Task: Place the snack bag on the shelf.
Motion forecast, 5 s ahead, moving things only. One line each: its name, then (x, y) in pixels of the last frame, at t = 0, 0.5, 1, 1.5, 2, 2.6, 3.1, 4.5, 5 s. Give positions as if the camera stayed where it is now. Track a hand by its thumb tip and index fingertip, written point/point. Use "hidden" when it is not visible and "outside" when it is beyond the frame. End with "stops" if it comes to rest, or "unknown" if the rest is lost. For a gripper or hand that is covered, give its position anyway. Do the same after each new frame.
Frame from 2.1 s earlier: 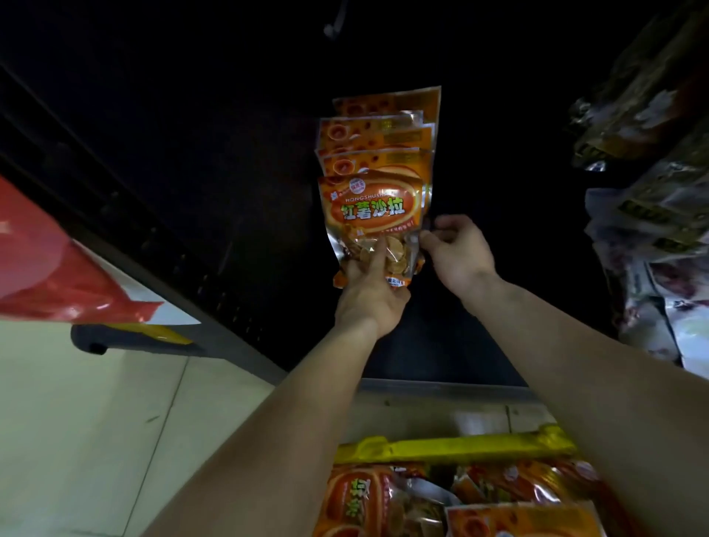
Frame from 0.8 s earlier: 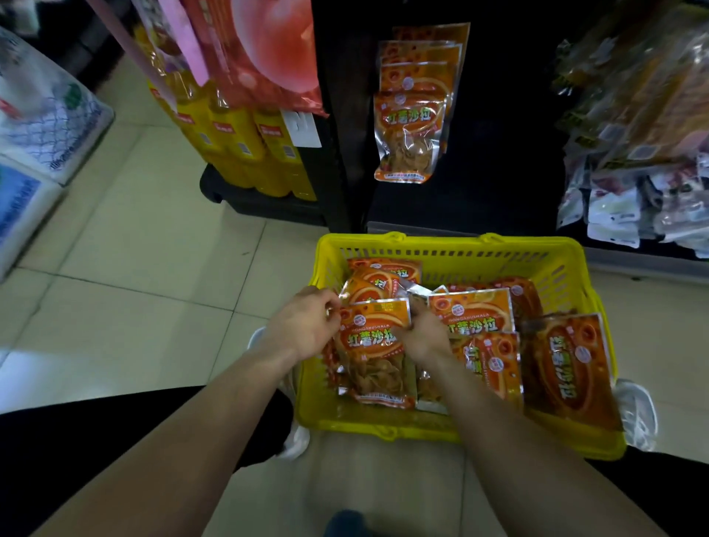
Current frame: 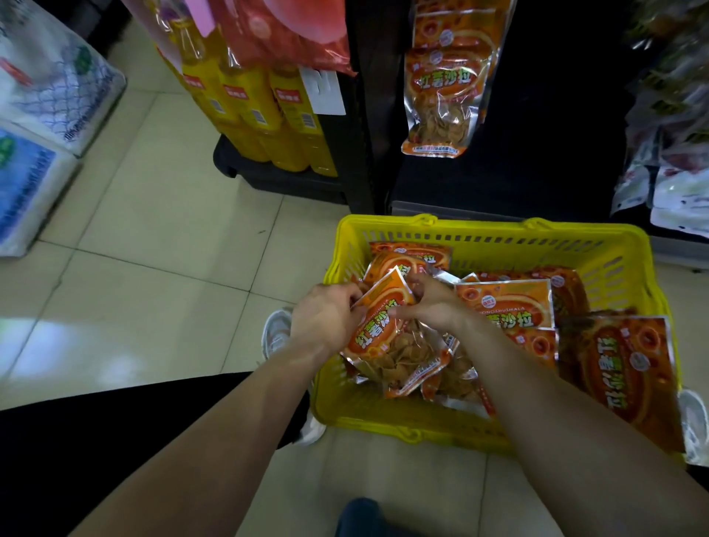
pair of orange snack bags: (393, 335) (406, 322) (505, 216) (532, 199) (548, 205) (522, 185) (535, 166) (434, 122) (435, 110)
left hand: (365, 306)/(360, 301) (378, 297)/(367, 296) (464, 113)/(441, 120) (522, 73)/outside (541, 29)/(550, 4) (500, 29)/outside (469, 64)/(461, 35) (434, 187)/(428, 166) (433, 180)/(423, 143)
right hand: (386, 314)/(405, 277) (414, 317)/(415, 306) (602, 194)/(585, 175) outside/(674, 97) outside/(656, 104) (628, 132)/(619, 124) (610, 151)/(611, 129) (450, 127)/(456, 127) (464, 115)/(482, 104)

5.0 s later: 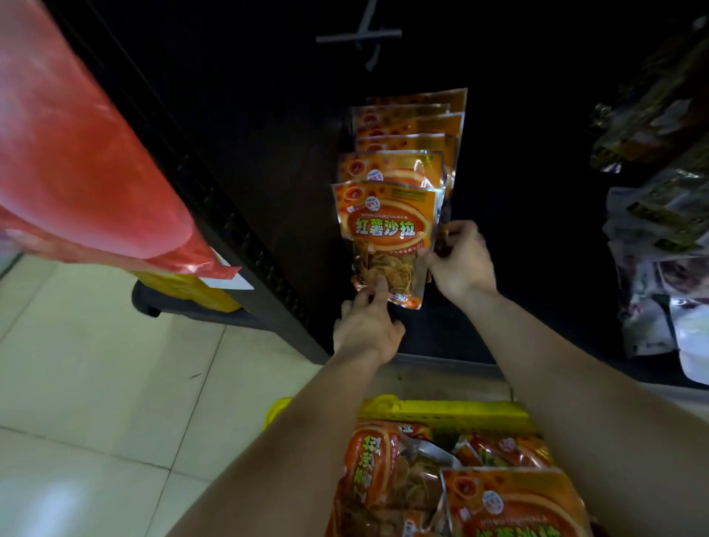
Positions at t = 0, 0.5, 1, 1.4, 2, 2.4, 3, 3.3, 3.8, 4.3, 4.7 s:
pair of orange snack bags: (388, 242) (388, 233) (399, 272) (411, 204) stops
orange snack bag: outside outside outside outside outside outside (387, 505) (379, 504) (394, 536) (387, 385) (578, 486)
orange snack bag: (515, 505) (515, 505) (515, 505) (515, 505) (515, 505) (510, 494) outside outside outside outside outside
left hand: (397, 318)/(380, 273) (398, 298)/(383, 257) (394, 334)/(387, 301) outside/(384, 489) outside/(466, 533) outside outside/(353, 514) outside unknown
right hand: (423, 245)/(443, 230) (407, 277)/(405, 238) (465, 317)/(464, 281) outside/(617, 496) outside (563, 524)/(562, 493) outside outside unknown

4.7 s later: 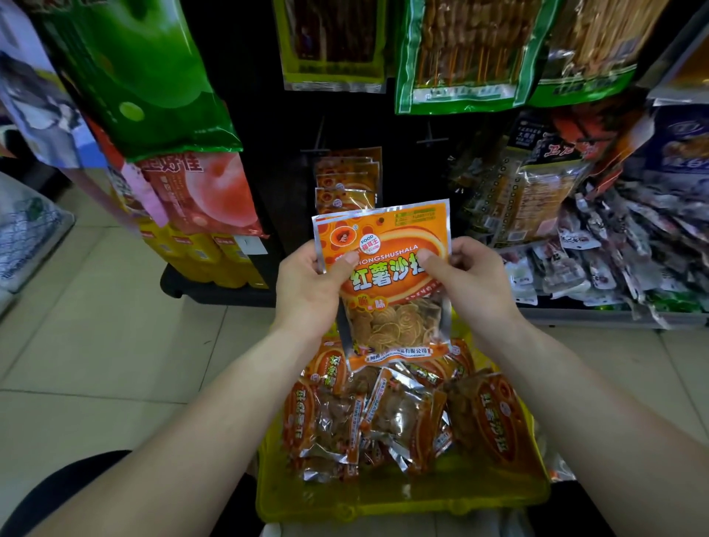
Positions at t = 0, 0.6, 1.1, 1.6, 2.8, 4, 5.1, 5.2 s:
orange snack bag: (382, 283) (389, 290) (369, 295) (365, 304) (341, 216) stops
orange snack bag: (387, 286) (391, 294) (369, 298) (364, 308) (338, 254) (344, 257) stops
left hand: (351, 250)/(351, 241) (351, 252)/(353, 242) (331, 255)/(331, 248) (327, 288)/(320, 272) (348, 289)/(346, 269) (357, 359)/(354, 346) (432, 421)/(447, 415) (426, 420)/(445, 414)
right hand: (421, 251)/(427, 255) (424, 263)/(432, 264) (396, 278)/(410, 266) (388, 285)/(390, 268) (353, 245)/(367, 244) (446, 321)/(443, 326) (510, 410)/(508, 391) (508, 408)/(505, 396)

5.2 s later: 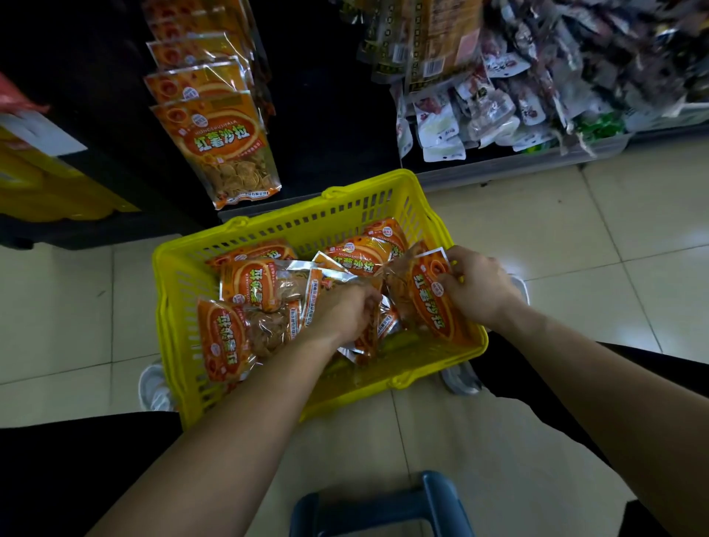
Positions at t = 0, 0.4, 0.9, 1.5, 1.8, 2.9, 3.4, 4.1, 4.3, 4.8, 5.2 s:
orange snack bag: (428, 296) (402, 285) (188, 261) (13, 11) outside (43, 86) (78, 99) (185, 100) (281, 45) (282, 37) (284, 28)
orange snack bag: (363, 323) (331, 323) (98, 320) (21, 190) (39, 162) (119, 123) (133, 127) (215, 129) (291, 72) (287, 48) (289, 37)
left hand: (362, 309)/(381, 299) (345, 284)/(349, 279) (197, 196)/(184, 198) (51, 99)/outside (61, 86)/(6, 42) (56, 40)/(39, 22) (51, 30)/(59, 36) (101, 70)/(97, 65) (169, 138)/(165, 128) (287, 119)/(286, 107) (316, 117)/(309, 99)
right hand: (441, 275)/(437, 264) (390, 248)/(398, 251) (194, 161)/(232, 171) (212, 91)/(231, 97) (218, 94)/(203, 36) (252, 49)/(244, 42) (236, 61)/(231, 76) (300, 81)/(294, 97) (352, 23)/(359, 55) (321, 31)/(320, 43) (311, 14)/(321, 23)

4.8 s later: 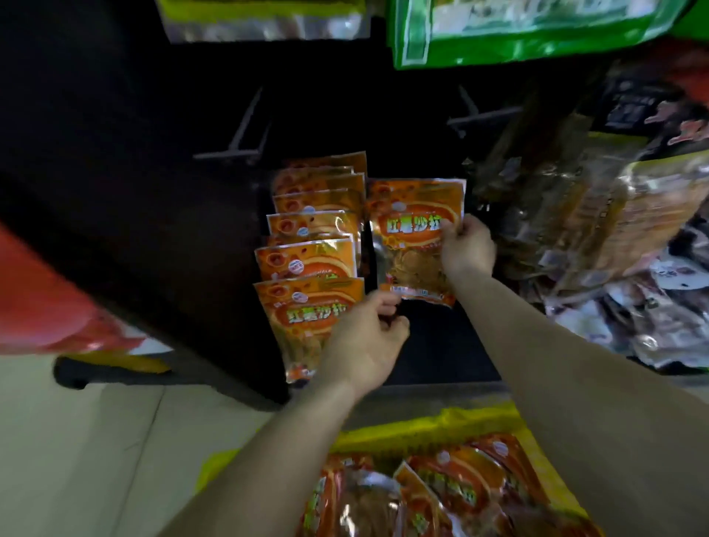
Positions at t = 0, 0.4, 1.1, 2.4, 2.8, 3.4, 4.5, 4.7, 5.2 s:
orange snack bag: (418, 237) (410, 212) (390, 167) hidden hidden hidden hidden hidden hidden
orange snack bag: (415, 241) (408, 216) stops
orange snack bag: (427, 509) hidden hidden (439, 522) (441, 534) (475, 496) (318, 492) (301, 445) (249, 347)
orange snack bag: (349, 504) (349, 504) (349, 504) (349, 504) (349, 504) (349, 504) (408, 535) outside outside
left hand: (403, 316)/(402, 298) (426, 298)/(417, 275) (411, 260)/(401, 224) outside outside outside outside outside unknown
right hand: (449, 219)/(443, 228) (430, 195)/(436, 200) (428, 227)/(421, 222) outside/(452, 532) outside outside (451, 533)/(458, 511) outside outside

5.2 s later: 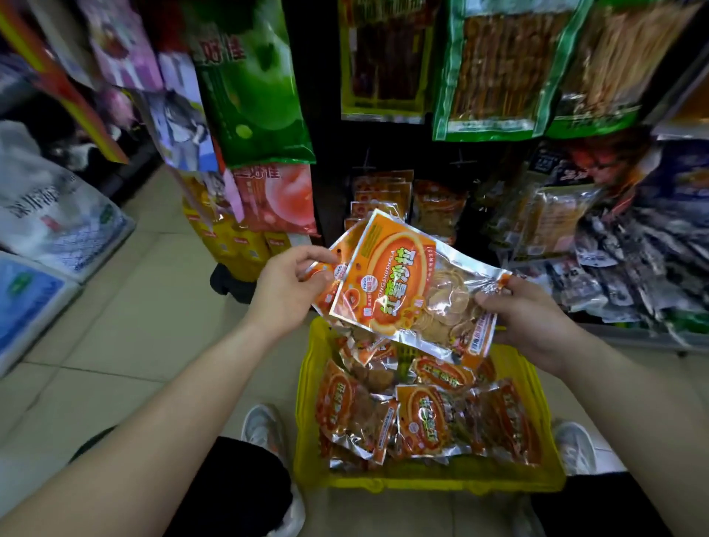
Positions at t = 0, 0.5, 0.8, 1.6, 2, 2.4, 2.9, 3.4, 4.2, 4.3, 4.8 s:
orange snack bag: (341, 266) (368, 249) (397, 267) (416, 298) (419, 311) (415, 299) (414, 290) (469, 266) (436, 220) (436, 220) (442, 215)
orange snack bag: (415, 286) (399, 272) (403, 271) (417, 302) (419, 314) (415, 303) (414, 293) (468, 267) (434, 221) (433, 223) (438, 217)
left hand: (331, 274)/(337, 263) (363, 261)/(356, 249) (372, 263)/(363, 237) (379, 270)/(380, 263) (376, 265)/(384, 264) (375, 260)/(384, 258) (372, 249)/(379, 247) (390, 277)/(385, 266) (442, 263)/(434, 246) (442, 258)/(432, 238) (438, 254)/(431, 230)
right hand: (474, 296)/(470, 286) (438, 297)/(455, 277) (434, 281)/(479, 229) (440, 276)/(446, 257) (440, 275)/(445, 261) (439, 284)/(436, 270) (444, 277)/(441, 269) (491, 243)/(498, 242) (453, 212)/(454, 213) (450, 214)/(456, 216) (444, 235)/(441, 226)

